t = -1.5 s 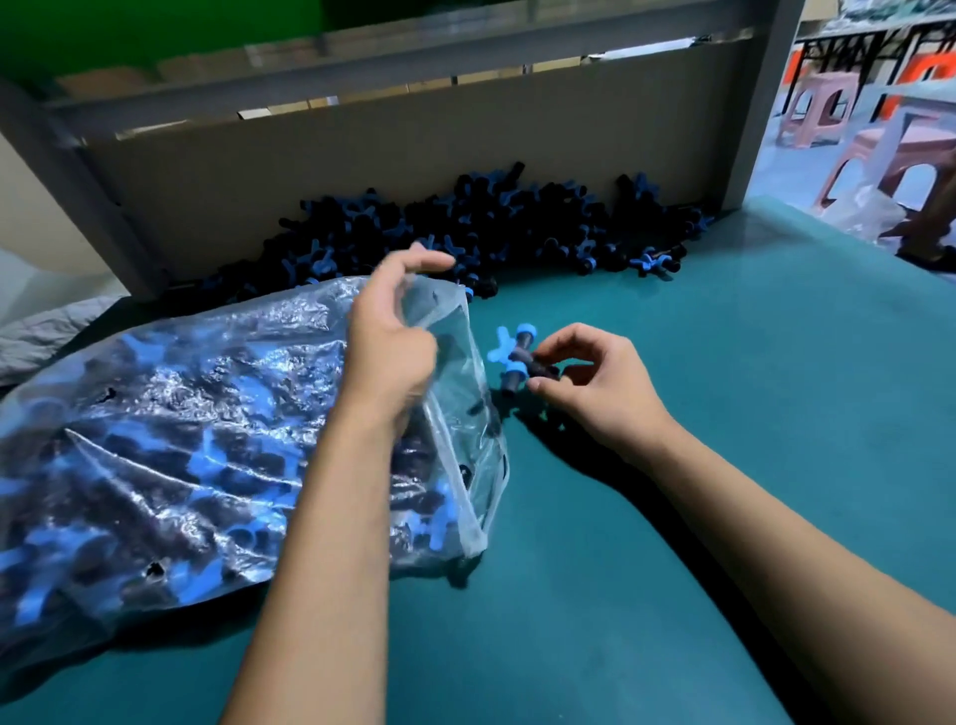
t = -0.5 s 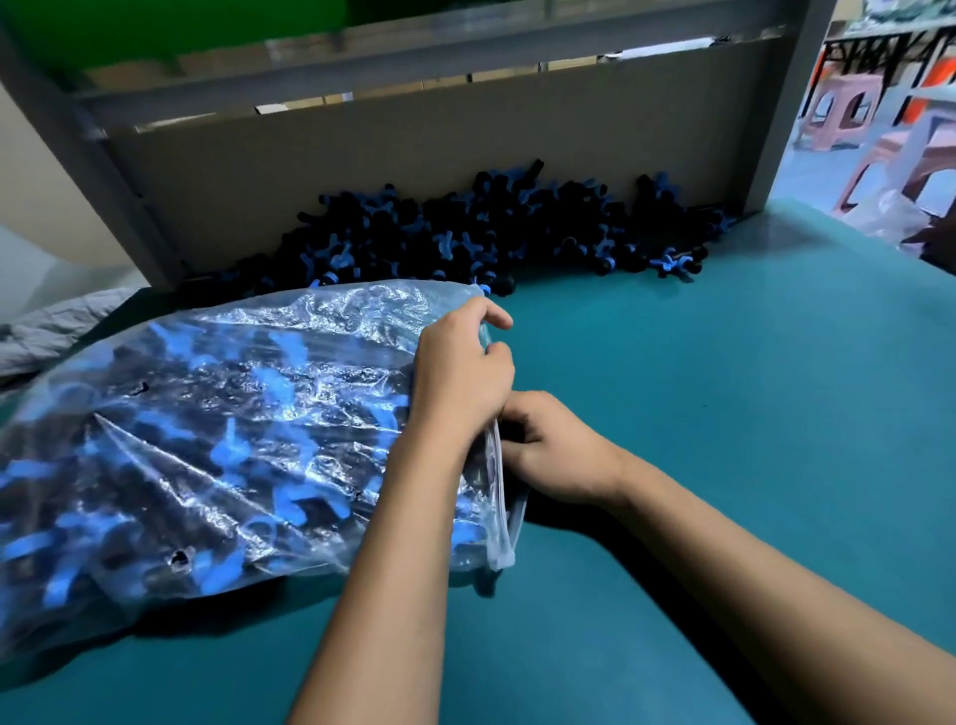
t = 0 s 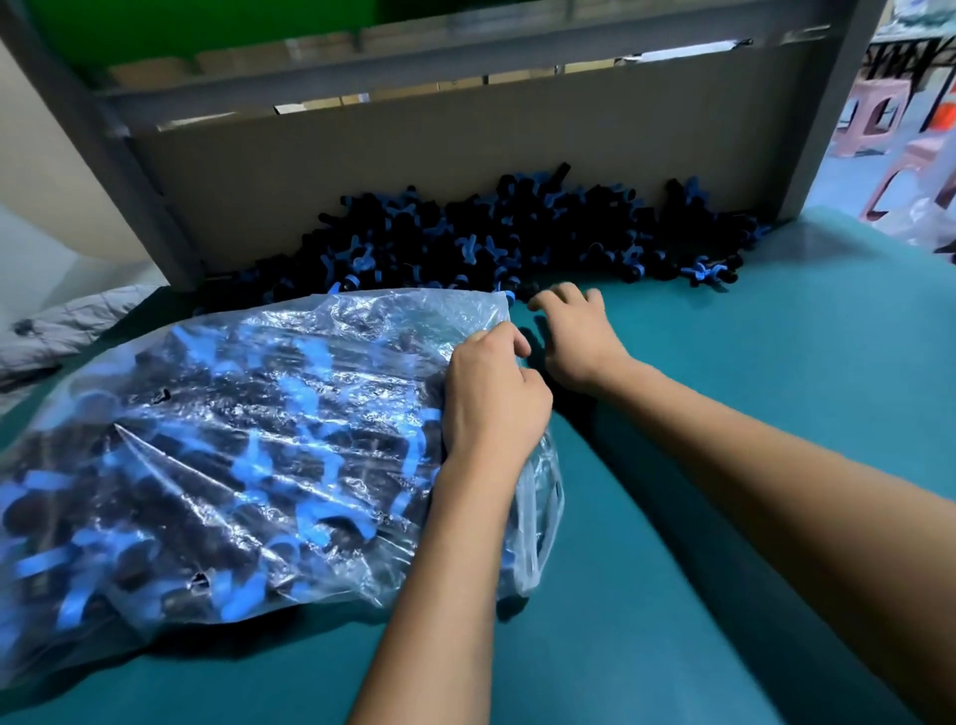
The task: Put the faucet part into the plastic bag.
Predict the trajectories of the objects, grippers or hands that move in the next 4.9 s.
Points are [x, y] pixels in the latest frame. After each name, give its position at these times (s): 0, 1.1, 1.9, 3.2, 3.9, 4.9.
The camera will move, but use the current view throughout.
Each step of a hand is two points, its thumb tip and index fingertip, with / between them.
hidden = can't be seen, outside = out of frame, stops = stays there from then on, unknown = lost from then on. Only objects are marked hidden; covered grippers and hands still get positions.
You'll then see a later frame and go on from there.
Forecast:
black and blue faucet part: hidden [608, 354] [592, 360] [609, 332] [600, 339] hidden
left hand: [513, 368]/[526, 351] [570, 352]/[568, 347] [576, 361]/[568, 349] [565, 341]/[550, 335] [467, 377]/[514, 314] [519, 365]/[541, 341]
right hand: [547, 339]/[537, 304] [624, 346]/[620, 352] [612, 358]/[610, 356] [621, 355]/[619, 353] [602, 370]/[612, 358] [550, 434]/[518, 440]

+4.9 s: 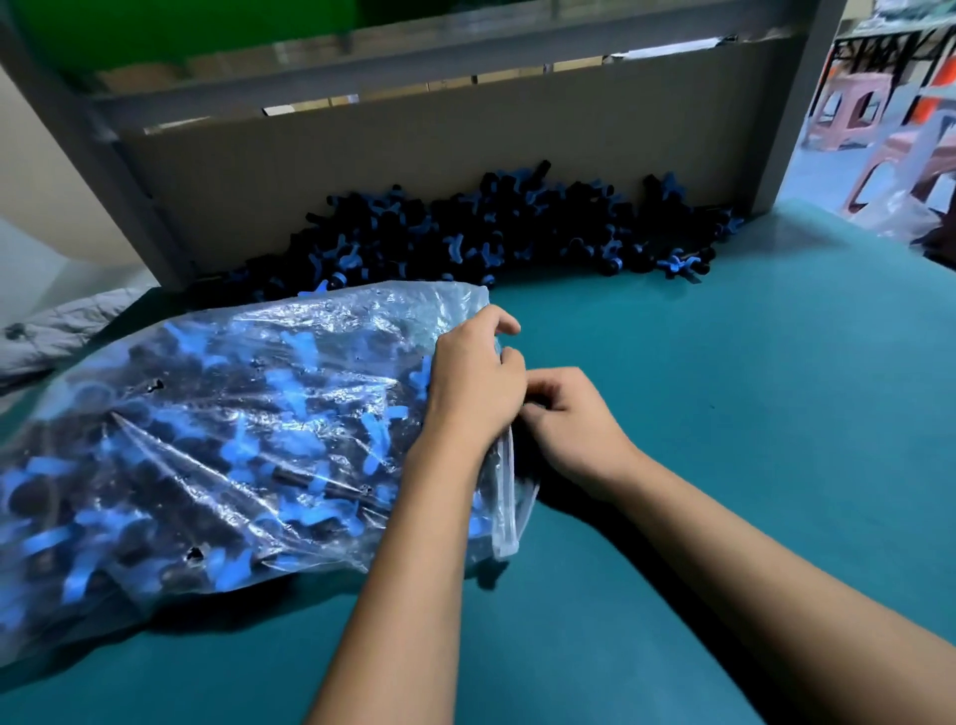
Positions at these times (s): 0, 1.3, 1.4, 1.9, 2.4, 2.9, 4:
black and blue faucet part: hidden hidden hidden [518, 336] [575, 353] [555, 346] [564, 335]
left hand: [498, 354]/[518, 331] [470, 344]/[476, 312] [470, 341]/[477, 311] [486, 339]/[493, 316] [545, 343]/[541, 331] [537, 354]/[529, 339] [538, 344]/[527, 339]
right hand: [528, 419]/[496, 424] [483, 296]/[492, 262] [506, 303]/[514, 265] [556, 335]/[554, 322] [585, 323]/[572, 353] [580, 350]/[575, 334] [599, 321]/[608, 315]

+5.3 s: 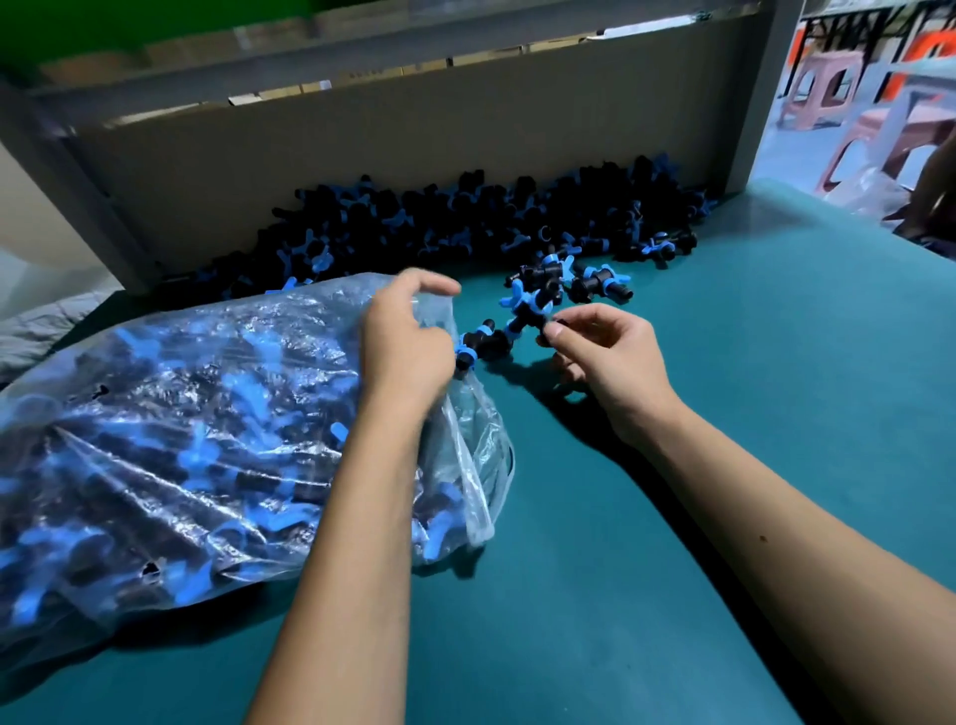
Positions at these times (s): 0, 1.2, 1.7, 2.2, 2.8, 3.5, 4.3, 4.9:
black and blue faucet part: [482, 344] [500, 350] [532, 322] [542, 347] [544, 339] [536, 335] [528, 320] [530, 323]
left hand: [408, 357]/[458, 293] [448, 341]/[465, 318] [526, 328]/[516, 318] [531, 319]/[508, 330] [527, 345]/[515, 338] [519, 340]/[506, 330] [505, 334]/[488, 333] [520, 313]/[504, 348]
right hand: [547, 329]/[553, 330] [505, 372]/[493, 352] [568, 320]/[565, 332] [559, 328]/[559, 335] [563, 322]/[562, 332] [558, 334]/[561, 327] [569, 322]/[585, 313] [531, 356]/[544, 336]

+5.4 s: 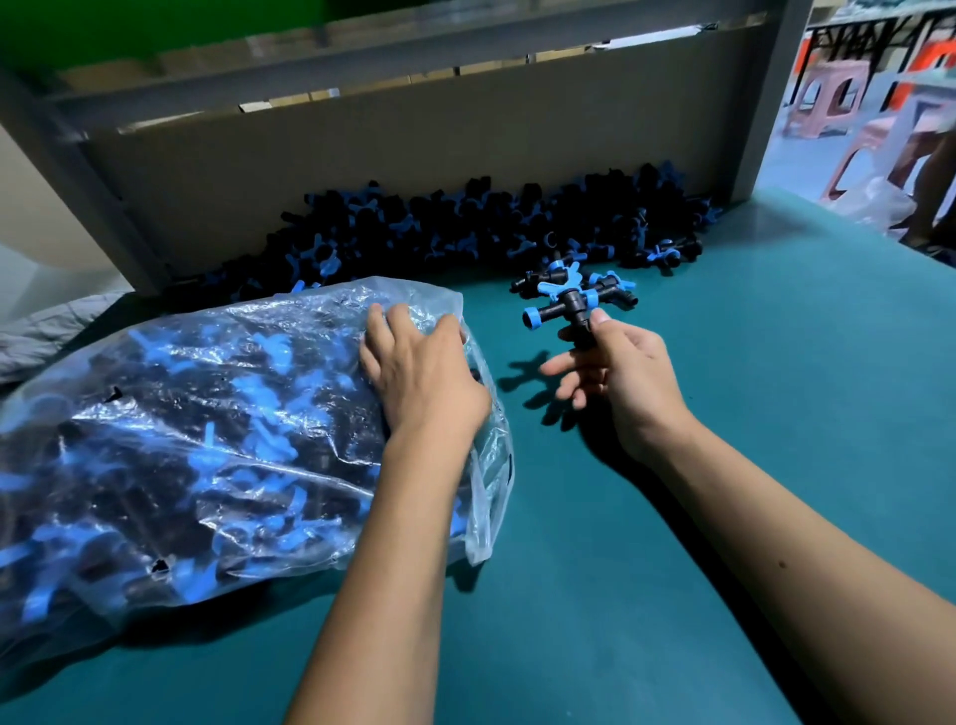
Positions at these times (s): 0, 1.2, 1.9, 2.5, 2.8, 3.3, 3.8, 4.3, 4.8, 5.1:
clear plastic bag of faucet parts: [246, 444] [215, 458] [248, 448] stops
black and blue faucet part: [609, 290] [609, 290] [579, 325] [529, 347] [532, 341] [524, 348] [523, 323] [524, 335] [542, 312] [518, 336]
left hand: [464, 381]/[461, 339] [438, 326]/[480, 274] [477, 357]/[500, 334] [509, 351]/[493, 335] [507, 352]/[494, 332] [515, 358]/[504, 342] [492, 337]/[484, 333] [502, 316]/[493, 334] [443, 381]/[460, 336] [407, 369]/[455, 318]
right hand: [595, 311]/[570, 341] [420, 366]/[424, 374] [587, 334]/[578, 316] [540, 354]/[547, 334] [544, 344]/[551, 333] [534, 357]/[544, 344] [559, 329]/[574, 322] [534, 348]/[542, 344] [578, 317]/[556, 345] [543, 340]/[546, 340]

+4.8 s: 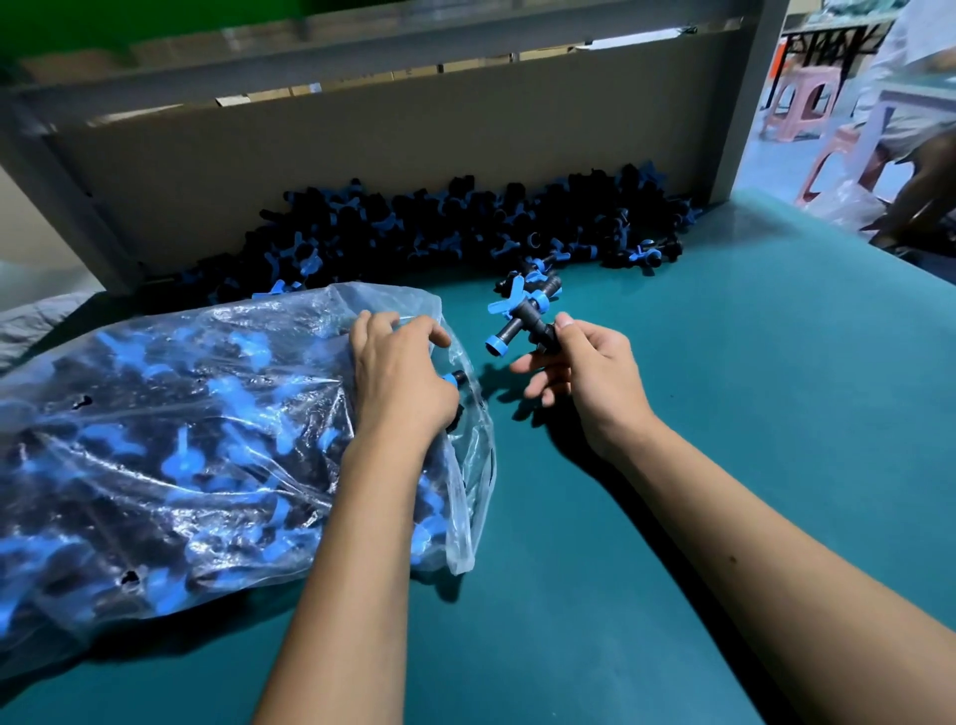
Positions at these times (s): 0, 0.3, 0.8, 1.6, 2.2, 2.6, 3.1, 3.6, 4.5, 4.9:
clear plastic bag of faucet parts: [224, 451] [226, 449] [188, 464] [208, 459] [220, 451] stops
black and blue faucet part: [526, 312] [501, 337] hidden hidden hidden hidden hidden hidden hidden hidden
black and blue faucet part: [534, 297] [534, 297] [534, 297] [529, 295] [518, 352] [527, 342] [512, 338] [521, 327] [511, 308] [523, 321]
left hand: [427, 382]/[444, 336] [390, 371]/[438, 319] [408, 316]/[462, 248] [454, 358]/[476, 329] [454, 353]/[476, 328] [504, 378]/[511, 338] [498, 340]/[496, 333] [483, 330]/[483, 326] [488, 311]/[475, 322] [505, 300]/[499, 326]
right hand: [561, 317]/[540, 345] [527, 340]/[530, 341] [420, 377]/[424, 375] [494, 329]/[495, 306] [554, 337]/[540, 327] [556, 314]/[559, 346] [534, 343]/[526, 336] [562, 322]/[552, 322] [507, 353]/[530, 340] [536, 336]/[532, 337]

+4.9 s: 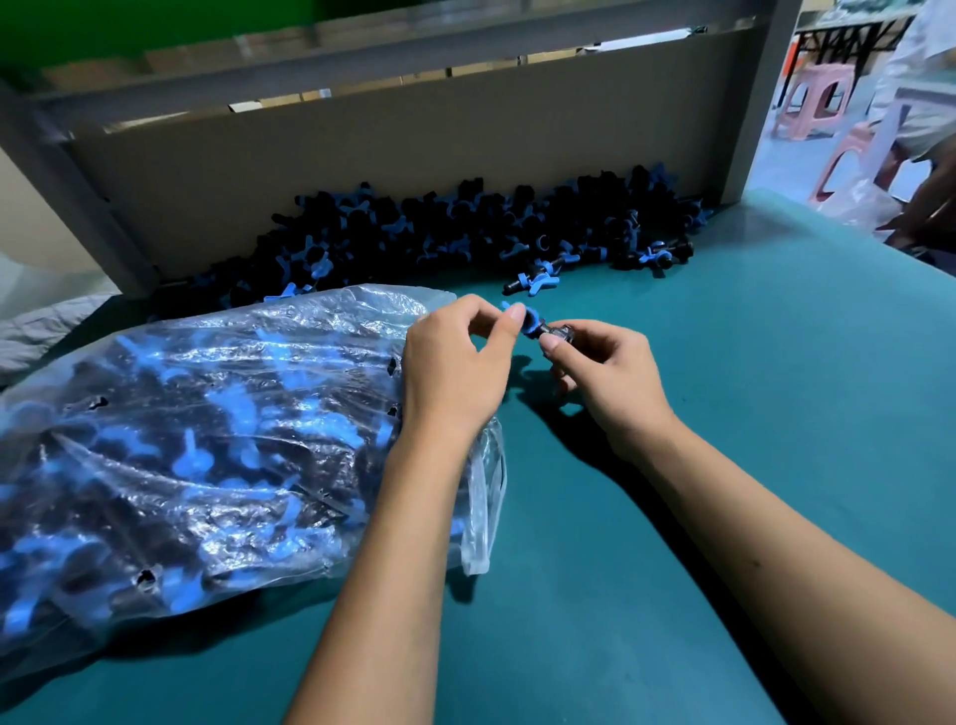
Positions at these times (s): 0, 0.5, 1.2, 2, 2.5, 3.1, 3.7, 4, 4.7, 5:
black and blue faucet part: [533, 278] [533, 278] [533, 278] [528, 279] [515, 304] [554, 342] [534, 340] [530, 348] [529, 345] [537, 335]
left hand: [515, 303]/[509, 328] [442, 380]/[465, 342] [427, 335]/[478, 265] [462, 355]/[473, 322] [462, 353]/[473, 328] [482, 325]/[490, 298] [515, 352]/[507, 340] [516, 359]/[508, 346] [520, 357]/[515, 345] [505, 346]/[502, 337]
right hand: [545, 338]/[542, 340] [567, 327]/[567, 325] [457, 387]/[452, 366] [508, 322]/[514, 288] [510, 324]/[520, 311] [547, 348]/[546, 324] [566, 338]/[555, 324] [542, 348]/[546, 338] [544, 346]/[544, 337] [566, 328]/[568, 320]

